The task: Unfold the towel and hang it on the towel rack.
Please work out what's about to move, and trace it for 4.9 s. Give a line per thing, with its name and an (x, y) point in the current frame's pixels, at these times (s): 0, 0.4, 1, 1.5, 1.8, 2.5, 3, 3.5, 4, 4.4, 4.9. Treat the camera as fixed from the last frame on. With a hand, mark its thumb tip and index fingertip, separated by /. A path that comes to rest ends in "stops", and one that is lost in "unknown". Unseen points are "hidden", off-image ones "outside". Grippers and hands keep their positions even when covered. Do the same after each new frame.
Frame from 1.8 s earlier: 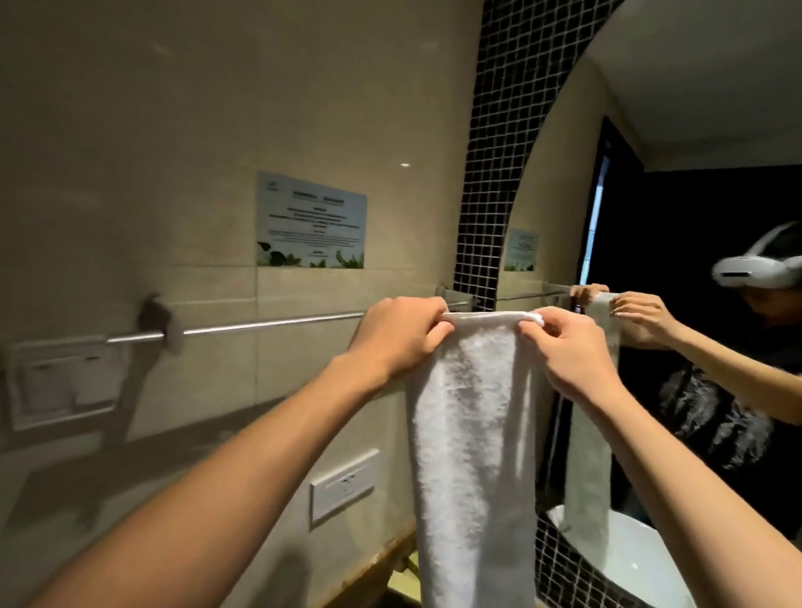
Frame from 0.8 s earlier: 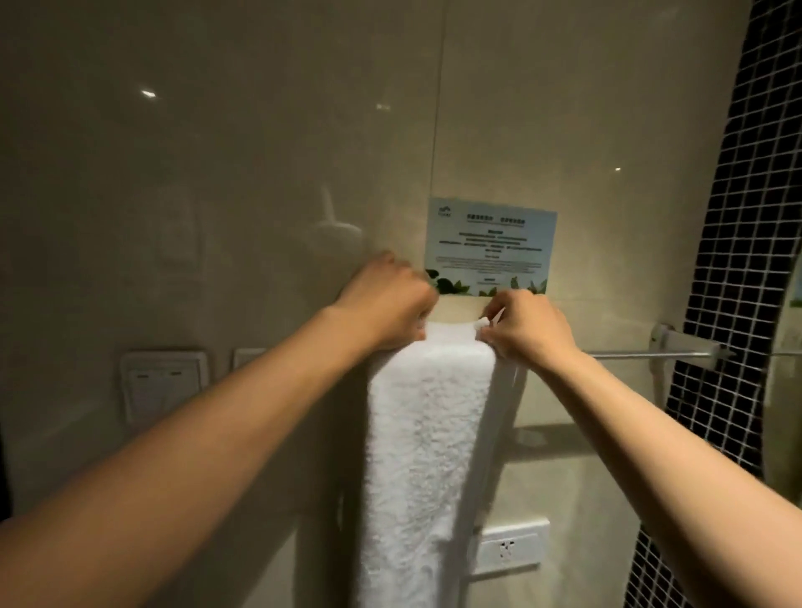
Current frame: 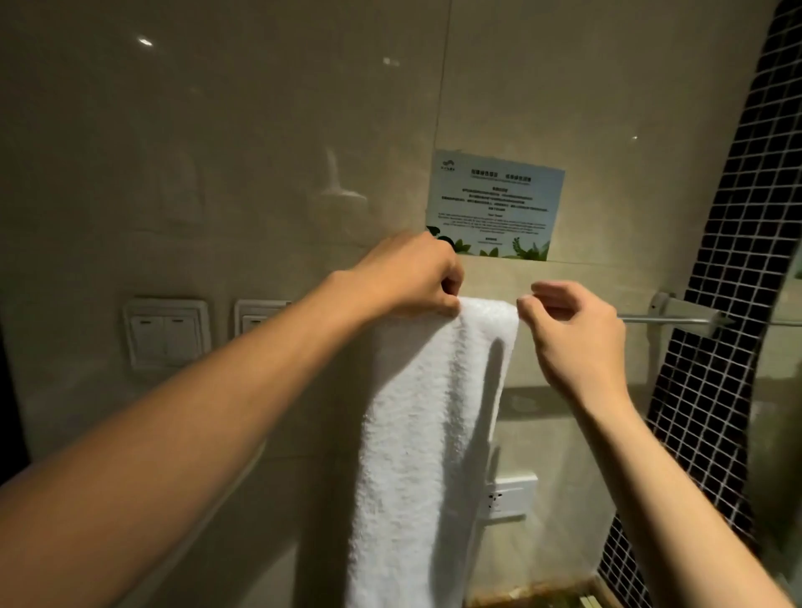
white hand towel: (422, 464) (420, 473) (427, 474) (450, 496) (449, 499) (433, 460) (437, 451) (425, 420) (427, 462) (424, 450) (450, 444)
left hand: (463, 303)/(449, 298) (460, 304)/(448, 299) (460, 296)/(446, 297) (430, 330)/(426, 330) (398, 440)/(363, 411) (393, 335)/(395, 340) (395, 256)/(387, 275) (385, 301)/(365, 286) (398, 405)/(371, 380) (396, 397)/(397, 385) (407, 322)/(409, 319)
right hand: (522, 296)/(528, 287) (485, 432)/(494, 412) (469, 461)/(464, 452) (478, 455)/(474, 448) (478, 452)/(475, 448) (520, 360)/(518, 354) (507, 290)/(505, 289) (493, 331)/(511, 326) (494, 338)/(507, 332) (476, 440)/(478, 432) (511, 338)/(536, 336)

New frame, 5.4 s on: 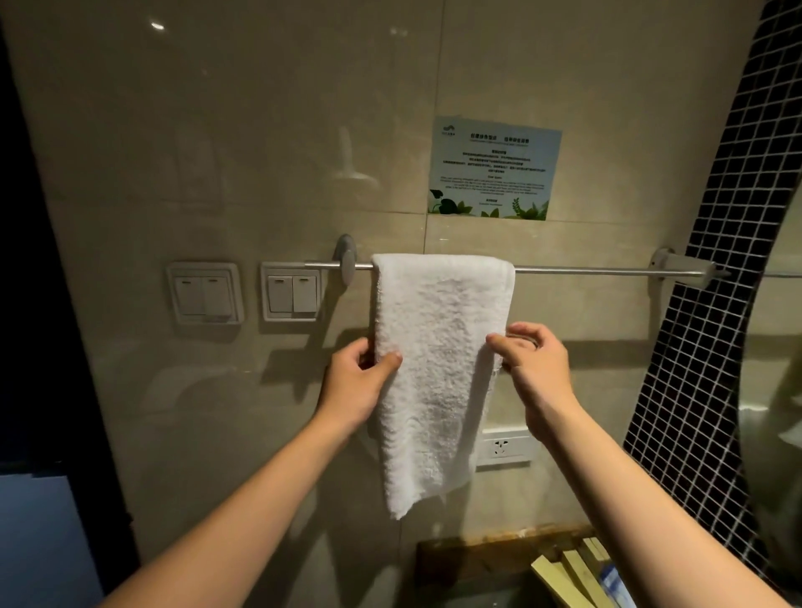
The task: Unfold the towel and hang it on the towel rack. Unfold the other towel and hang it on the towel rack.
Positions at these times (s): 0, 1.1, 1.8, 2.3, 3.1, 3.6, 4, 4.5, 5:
left hand: (398, 355)/(399, 347) (394, 372)/(372, 351) outside/(603, 568) outside outside outside outside outside outside
right hand: (487, 337)/(504, 328) (495, 329)/(513, 323) (643, 597)/(664, 570) outside outside outside outside outside outside

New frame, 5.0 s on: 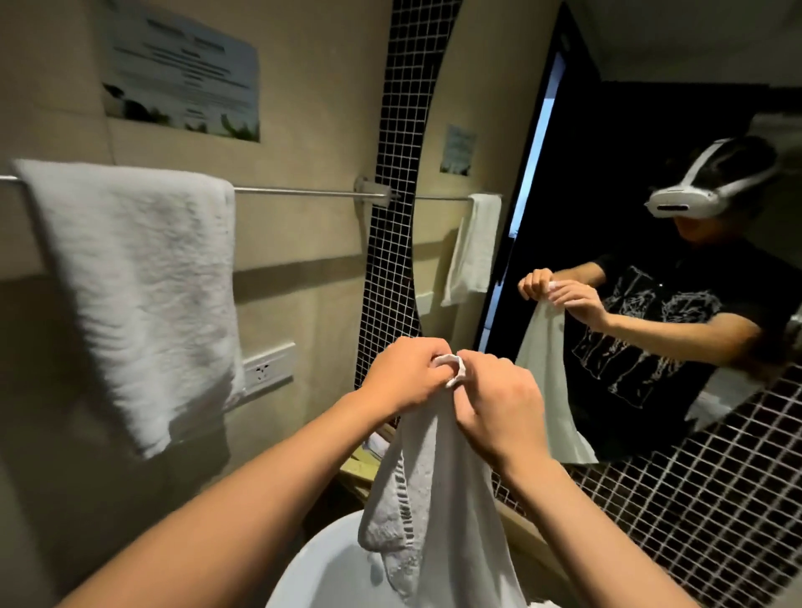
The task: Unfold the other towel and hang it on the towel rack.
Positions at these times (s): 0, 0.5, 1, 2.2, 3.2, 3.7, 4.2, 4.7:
white hand towel: (441, 508) (431, 479) (456, 452) (435, 393) (437, 428) (437, 429) (431, 420) (401, 399)
left hand: (446, 369)/(442, 377) (444, 359)/(431, 366) (401, 400)/(396, 402) (384, 256)/(374, 268) (490, 319)/(471, 325) (485, 310)/(483, 328) (455, 329)/(460, 310) (379, 289)/(378, 285)
right hand: (462, 388)/(460, 360) (462, 370)/(459, 368) (529, 304)/(523, 308) (615, 285)/(611, 290) (488, 312)/(497, 339) (493, 319)/(499, 341) (474, 317)/(466, 322) (448, 269)/(435, 272)

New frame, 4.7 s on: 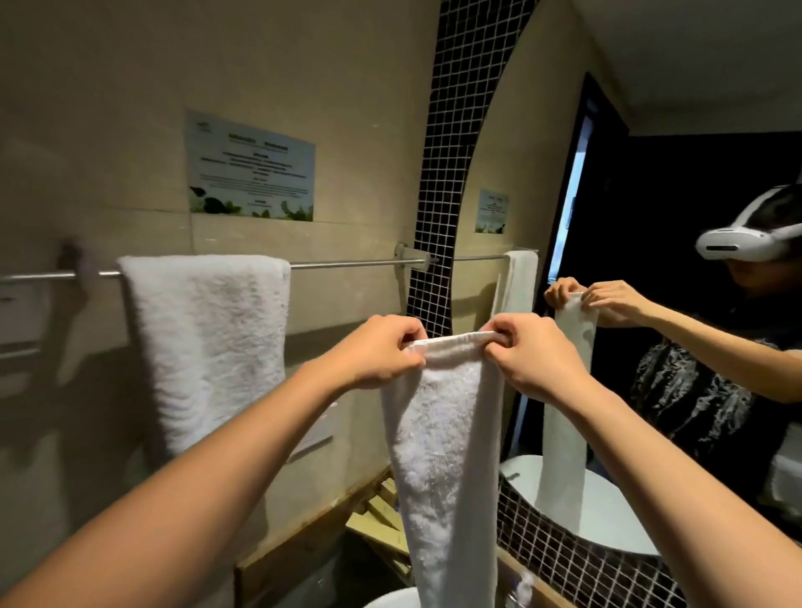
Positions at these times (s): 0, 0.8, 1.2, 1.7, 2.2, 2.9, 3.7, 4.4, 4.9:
white hand towel: (449, 483) (339, 333) (329, 331) (343, 353) (331, 344) (361, 352) (343, 346) (353, 340) (334, 341)
left hand: (423, 361)/(423, 357) (314, 200)/(317, 200) (320, 230)/(318, 222) (335, 258)/(333, 258) (337, 250)/(332, 250) (288, 282)/(321, 264) (306, 255)/(316, 252) (317, 241)/(322, 234) (296, 246)/(305, 254)
right hand: (491, 340)/(479, 344) (377, 199)/(371, 199) (347, 223)/(344, 226) (338, 241)/(349, 242) (372, 243)/(380, 246) (372, 282)/(370, 283) (369, 255)/(383, 257) (380, 237)/(399, 237) (383, 253)/(393, 264)

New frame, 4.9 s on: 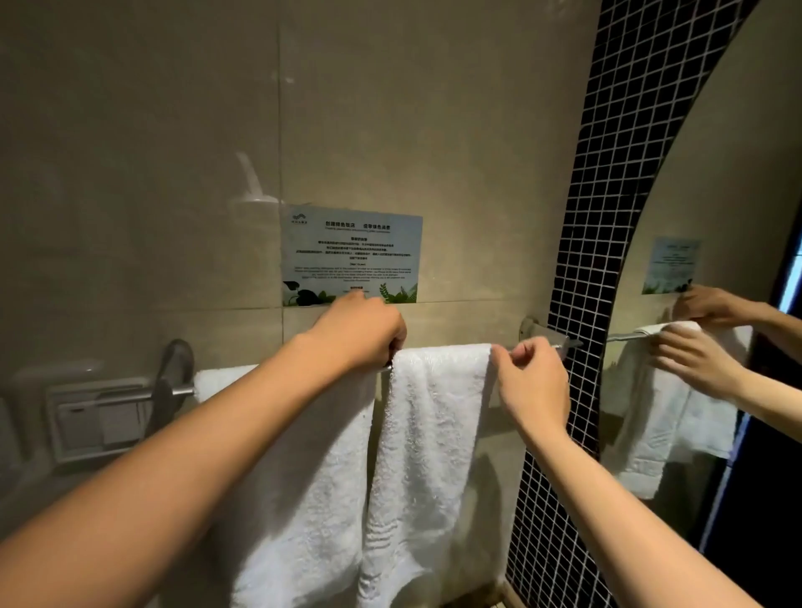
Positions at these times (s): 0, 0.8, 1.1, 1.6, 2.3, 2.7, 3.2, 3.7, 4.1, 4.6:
white hand towel: (424, 464) (469, 469) (477, 469) (451, 465) (460, 467) (439, 461) (437, 464) (452, 465) (414, 493) (414, 493)
left hand: (388, 340)/(398, 348) (427, 339)/(426, 334) (410, 341)/(423, 338) (421, 373)/(429, 366) (404, 347)/(421, 349) (421, 362)/(431, 350) (375, 349)/(397, 356) (407, 356)/(405, 352) (366, 386)/(384, 360) (340, 380)/(344, 358)
right hand: (498, 345)/(511, 360) (502, 376)/(531, 380) (498, 355)/(523, 362) (493, 380)/(527, 389) (495, 391)/(523, 393) (490, 408)/(520, 403) (488, 407)/(516, 411) (495, 414)/(515, 413) (467, 439)/(475, 423) (341, 467)/(348, 456)

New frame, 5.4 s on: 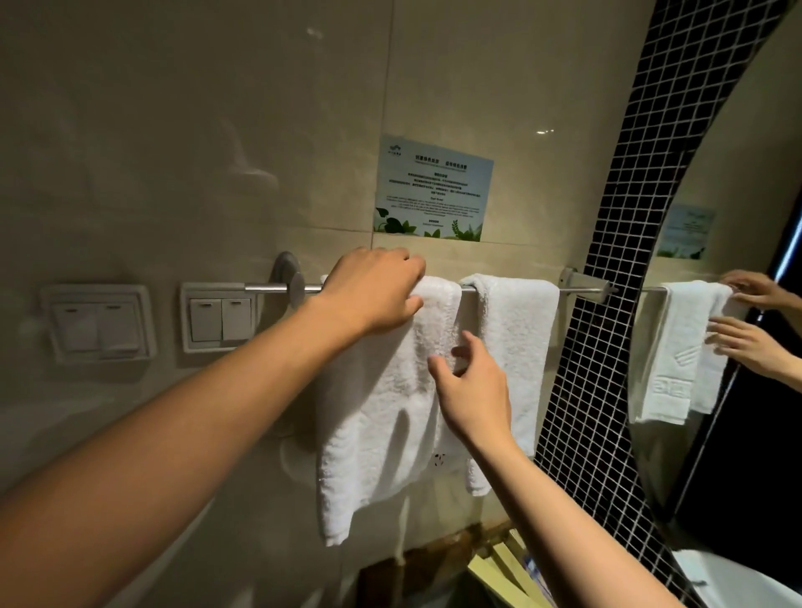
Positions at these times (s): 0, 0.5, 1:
white hand towel: (382, 401) (401, 401) (388, 403)
left hand: (427, 289)/(419, 271) (422, 292)/(408, 278) (430, 346)/(439, 294)
right hand: (431, 354)/(459, 329) (459, 321)/(460, 328) (461, 362)/(473, 352)

